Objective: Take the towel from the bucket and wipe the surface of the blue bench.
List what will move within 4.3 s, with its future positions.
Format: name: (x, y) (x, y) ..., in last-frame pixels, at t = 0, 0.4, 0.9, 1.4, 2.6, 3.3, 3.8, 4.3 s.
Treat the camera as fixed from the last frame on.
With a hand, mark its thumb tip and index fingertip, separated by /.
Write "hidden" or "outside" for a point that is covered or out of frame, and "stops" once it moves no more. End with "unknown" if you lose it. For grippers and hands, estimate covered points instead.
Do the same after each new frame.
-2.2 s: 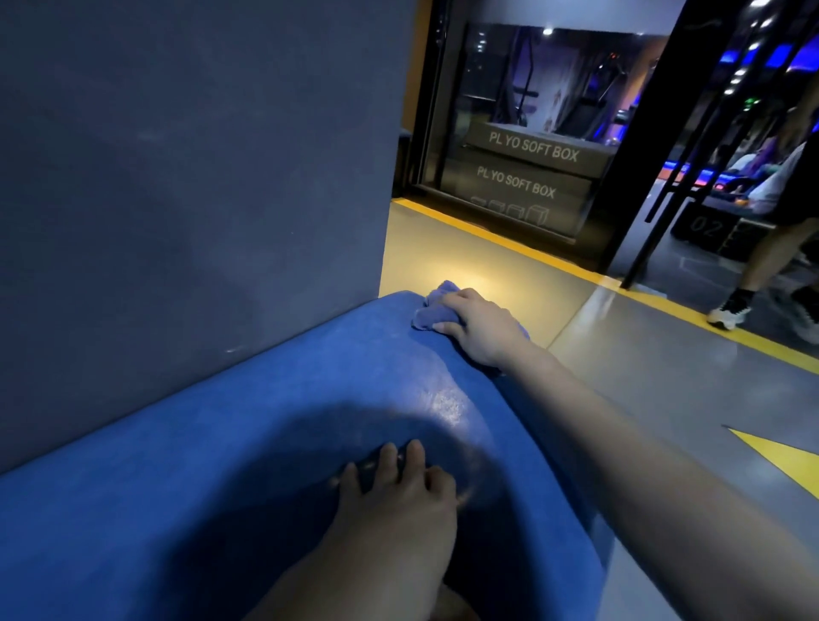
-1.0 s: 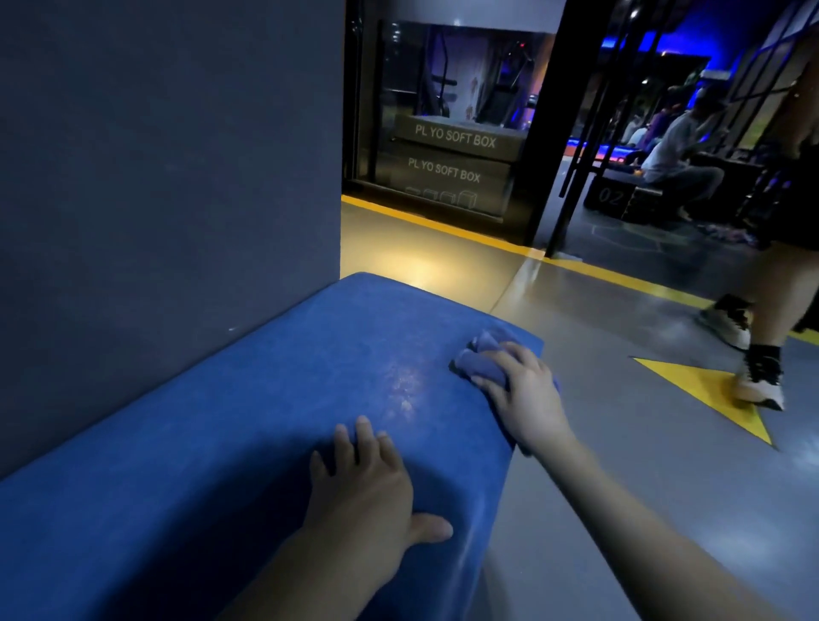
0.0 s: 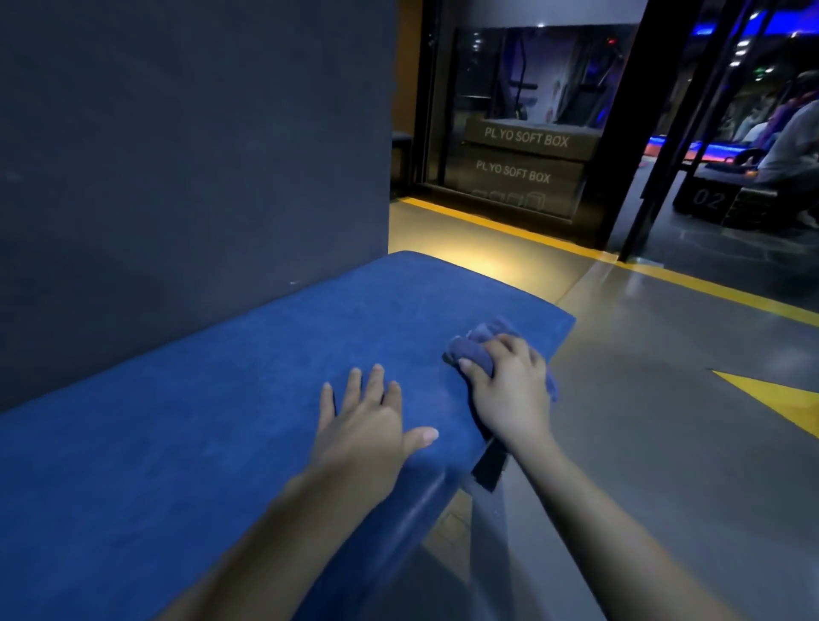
blue-purple towel: (493, 352) (476, 379) (424, 398) (382, 405) (244, 333) (208, 481) outside outside
left hand: (434, 417)/(394, 365) outside/(257, 561) outside/(271, 491) outside/(260, 511) (225, 565)/(156, 469) outside/(18, 590) outside outside
right hand: (466, 354)/(474, 348) (443, 385)/(445, 371) (385, 419)/(388, 382) (347, 440)/(344, 392) (175, 347)/(189, 337) (146, 557)/(137, 520) outside outside

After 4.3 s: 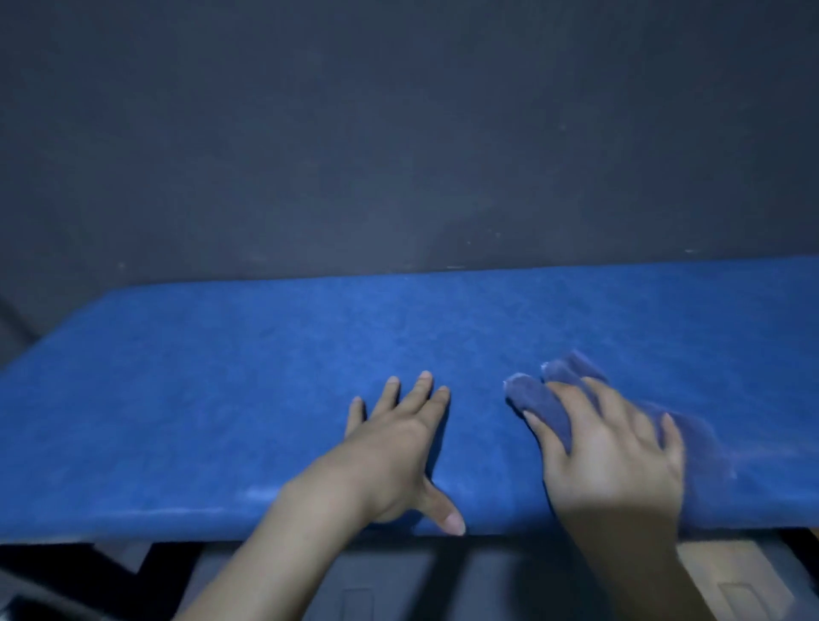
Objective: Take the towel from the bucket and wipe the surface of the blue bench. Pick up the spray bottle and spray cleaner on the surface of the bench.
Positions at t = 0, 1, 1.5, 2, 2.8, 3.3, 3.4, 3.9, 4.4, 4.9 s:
blue-purple towel: (608, 423) (260, 427) (101, 437) (201, 312) outside outside outside outside outside outside
left hand: (461, 522)/(445, 373) (192, 535)/(170, 393) (29, 516)/outside (8, 528)/(7, 414) (2, 521)/outside outside outside outside outside outside
right hand: (533, 416)/(549, 398) (225, 432)/(260, 410) (64, 468)/(88, 438) (194, 311)/(223, 294) outside outside outside outside outside outside

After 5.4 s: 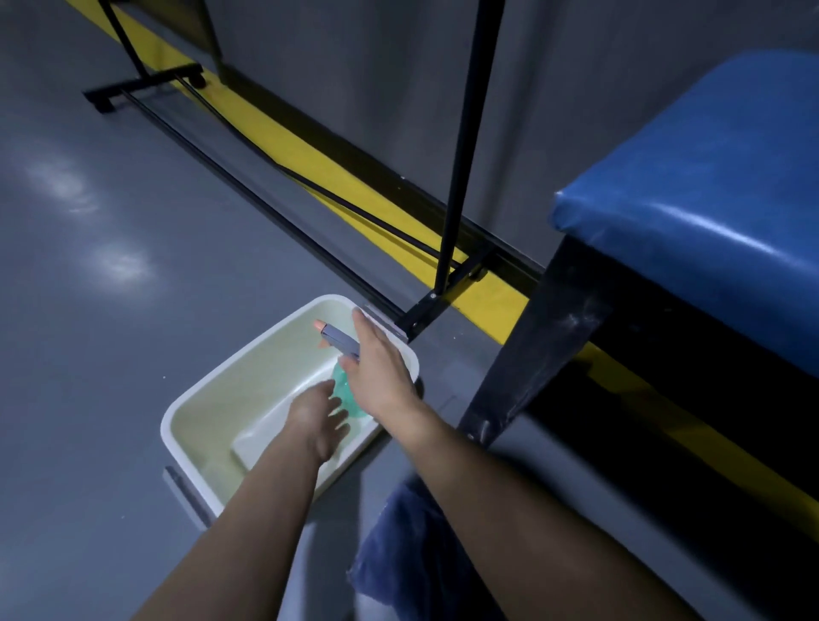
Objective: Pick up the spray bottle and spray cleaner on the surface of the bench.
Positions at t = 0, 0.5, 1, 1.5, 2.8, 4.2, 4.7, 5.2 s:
green spray bottle: (347, 378) (343, 369) (335, 302) hidden hidden hidden hidden hidden
left hand: (336, 382)/(350, 383) (314, 366)/(326, 379) (409, 378)/(334, 281) unknown
right hand: (347, 351)/(358, 301) (345, 341)/(347, 344) (334, 247)/(343, 218) unknown

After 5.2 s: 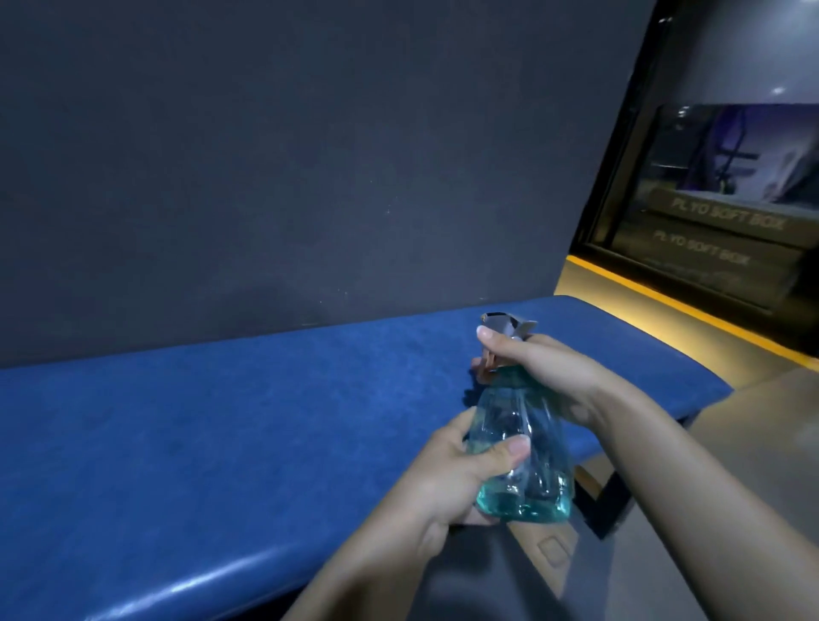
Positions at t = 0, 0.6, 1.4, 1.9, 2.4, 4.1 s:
green spray bottle: (517, 429) (556, 444) (585, 397) (574, 360) (645, 384) (604, 471)
left hand: (531, 438)/(527, 421) (569, 451)/(557, 433) (583, 403)/(568, 405) (570, 357)/(551, 367) (623, 357)/(600, 366) (529, 472)/(540, 502)
right hand: (471, 333)/(475, 362) (509, 347)/(512, 376) (569, 317)/(574, 336) (563, 287)/(573, 309) (653, 319)/(663, 337) (551, 374)/(541, 339)

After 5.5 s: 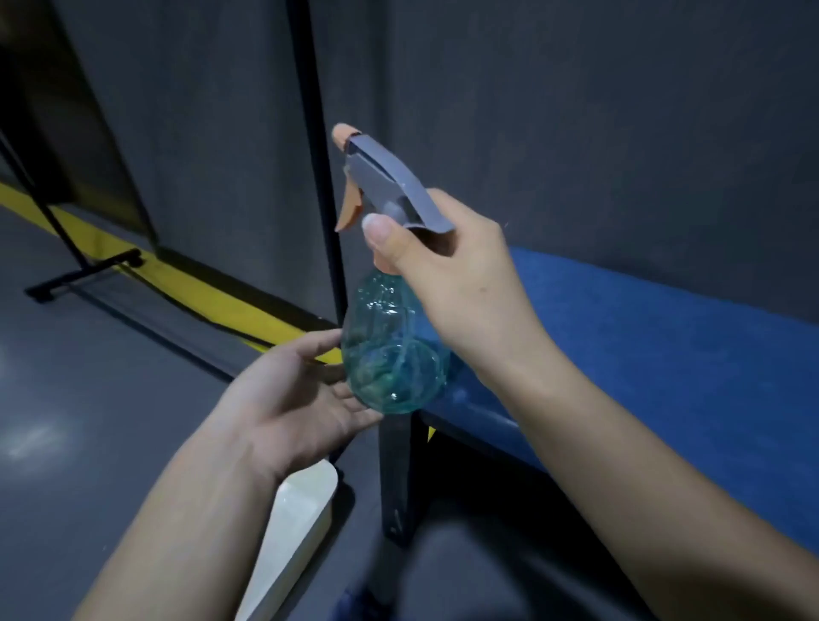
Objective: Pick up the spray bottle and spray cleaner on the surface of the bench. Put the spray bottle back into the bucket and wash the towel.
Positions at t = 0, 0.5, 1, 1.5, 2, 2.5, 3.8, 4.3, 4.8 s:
blue-purple towel: (361, 606) (361, 606) (361, 606) (361, 606) (361, 606) (361, 606) outside (275, 607) (161, 586)
green spray bottle: (392, 307) (279, 422) (252, 483) (267, 494) (278, 499) stops
left hand: (367, 340)/(402, 356) (257, 429)/(280, 429) (237, 486)/(257, 488) (246, 484)/(256, 501) (251, 474)/(259, 490) (250, 488)/(257, 502) outside (324, 608)/(318, 612) (198, 528)/(170, 515)
right hand: (366, 219)/(376, 234) (260, 367)/(262, 390) (240, 452)/(245, 457) (269, 464)/(269, 480) (275, 470)/(273, 477) (275, 482)/(279, 478) outside/(399, 610) (342, 600)/(341, 602) (240, 525)/(229, 503)

